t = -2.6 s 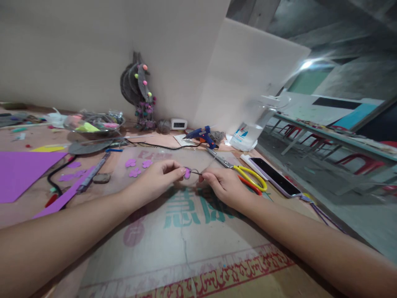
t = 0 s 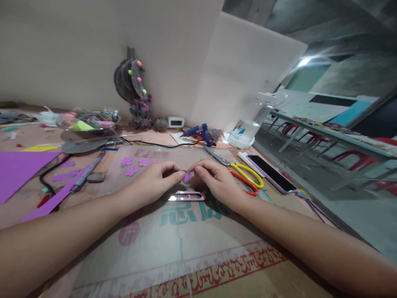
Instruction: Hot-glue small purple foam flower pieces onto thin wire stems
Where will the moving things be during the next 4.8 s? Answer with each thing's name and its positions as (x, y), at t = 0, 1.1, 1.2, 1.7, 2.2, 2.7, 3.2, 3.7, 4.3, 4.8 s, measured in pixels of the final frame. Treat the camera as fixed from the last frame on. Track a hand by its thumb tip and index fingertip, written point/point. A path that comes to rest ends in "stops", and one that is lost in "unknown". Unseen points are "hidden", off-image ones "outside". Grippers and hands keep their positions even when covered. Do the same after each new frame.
left hand: (186, 173)/(182, 181) (187, 171)/(184, 182) (188, 174)/(185, 182) (186, 173)/(184, 182) (186, 172)/(183, 180) (186, 171)/(183, 181) (186, 169)/(182, 178) (185, 168)/(181, 178) (188, 175)/(184, 181) (185, 173)/(186, 173)
right hand: (196, 167)/(190, 171) (193, 169)/(194, 177) (193, 169)/(194, 177) (192, 170)/(193, 179) (191, 173)/(192, 178) (195, 167)/(193, 170) (204, 160)/(201, 167) (194, 174)/(197, 177) (190, 177)/(190, 183) (194, 168)/(192, 177)

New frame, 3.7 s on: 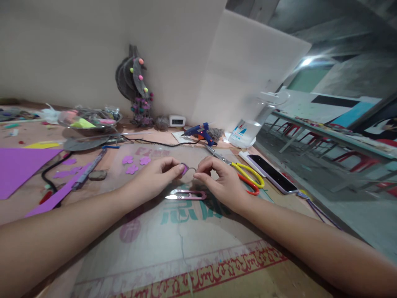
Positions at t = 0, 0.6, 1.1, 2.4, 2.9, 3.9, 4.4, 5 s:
small pink thread snips: (186, 195) (186, 195) (186, 195) (186, 195) (185, 193) (199, 166) (199, 166) (207, 159)
right hand: (195, 173)/(199, 175) (191, 176)/(192, 181) (196, 167)/(194, 176) (198, 175)/(198, 175) (194, 188)/(185, 188) (198, 172)/(195, 162) (197, 172)/(195, 162) (209, 162)/(200, 157)

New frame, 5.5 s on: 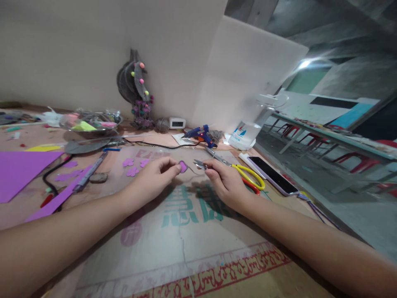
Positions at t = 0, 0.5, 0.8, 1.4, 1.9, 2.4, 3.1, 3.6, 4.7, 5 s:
purple foam flower with thin wire stem: (183, 166) (180, 160) (182, 163) (186, 167) (183, 172) (184, 168) (185, 170) (184, 171) (189, 175) (193, 169)
small pink thread snips: (203, 166) (195, 171) (199, 167) (197, 169) (196, 170) (195, 170) (195, 172) (195, 172) (196, 166) (196, 166)
left hand: (183, 166)/(184, 171) (179, 160)/(180, 166) (182, 163)/(182, 168) (186, 168)/(184, 176) (181, 168)/(187, 168) (189, 166)/(187, 162) (187, 166)/(186, 163) (187, 166)/(186, 163) (187, 172)/(190, 165) (188, 172)/(189, 172)
right hand: (206, 169)/(199, 167) (198, 174)/(193, 175) (200, 171)/(194, 167) (198, 174)/(194, 169) (198, 175)/(193, 171) (197, 176)/(193, 170) (194, 178)/(194, 170) (195, 178)/(193, 172) (190, 177)/(189, 179) (194, 171)/(195, 173)

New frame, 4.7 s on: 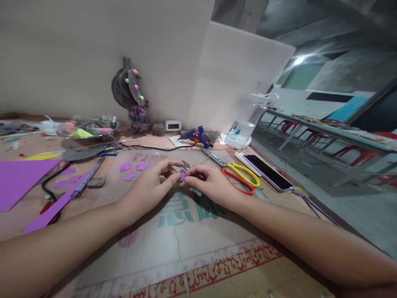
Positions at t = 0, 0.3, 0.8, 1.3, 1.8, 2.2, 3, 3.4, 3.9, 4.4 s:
left hand: (181, 173)/(184, 166) (182, 173)/(184, 172) (184, 179)/(184, 183) (184, 174)/(185, 176) (181, 173)/(184, 177) (182, 173)/(183, 180) (180, 176)/(184, 178) (178, 174)/(180, 176) stops
right hand: (184, 178)/(184, 179) (188, 172)/(189, 174) (187, 173)/(189, 174) (186, 176)/(187, 178) (193, 174)/(194, 167) (204, 172)/(193, 163) (196, 170)/(192, 166) (195, 171)/(192, 169) (194, 173)/(190, 170) (193, 175)/(188, 174)

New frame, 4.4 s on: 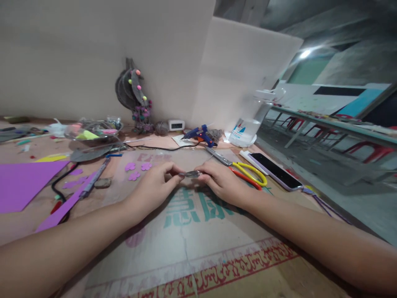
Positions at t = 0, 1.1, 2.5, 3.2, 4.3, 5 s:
purple foam flower with thin wire stem: (183, 175) (187, 173) (183, 177) (188, 175) (189, 174) (192, 178)
small pink thread snips: (195, 174) (205, 161) (196, 175) (208, 164) (205, 164) (207, 171)
right hand: (198, 175)/(193, 174) (206, 164)/(200, 163) (197, 177)/(195, 176) (200, 168)/(197, 163) (198, 167)/(195, 168) (192, 173)/(197, 180)

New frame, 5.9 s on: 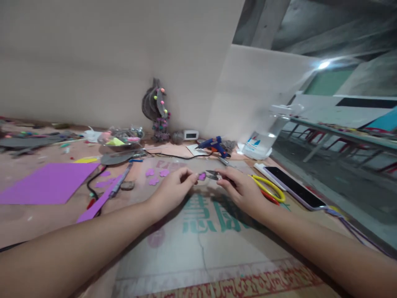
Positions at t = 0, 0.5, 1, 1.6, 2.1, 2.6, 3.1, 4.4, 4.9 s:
purple foam flower with thin wire stem: (202, 176) (201, 177) (205, 180) (207, 186) (204, 181) (204, 183) (206, 183) stops
small pink thread snips: (216, 175) (215, 180) (226, 170) (220, 181) (214, 177) (212, 180) (213, 179) (221, 179) (222, 178)
left hand: (199, 173)/(197, 181) (198, 174)/(196, 183) (201, 177)/(200, 184) (206, 185)/(207, 186) (201, 180)/(202, 185) (202, 182)/(202, 185) (204, 182)/(204, 186) (206, 185)/(207, 187) (204, 182)/(204, 187)
right hand: (219, 179)/(213, 174) (217, 184)/(211, 177) (214, 176)/(212, 174) (209, 185)/(208, 187) (215, 181)/(210, 176) (214, 183)/(208, 178) (214, 181)/(209, 178) (209, 182)/(211, 187) (210, 182)/(211, 187)

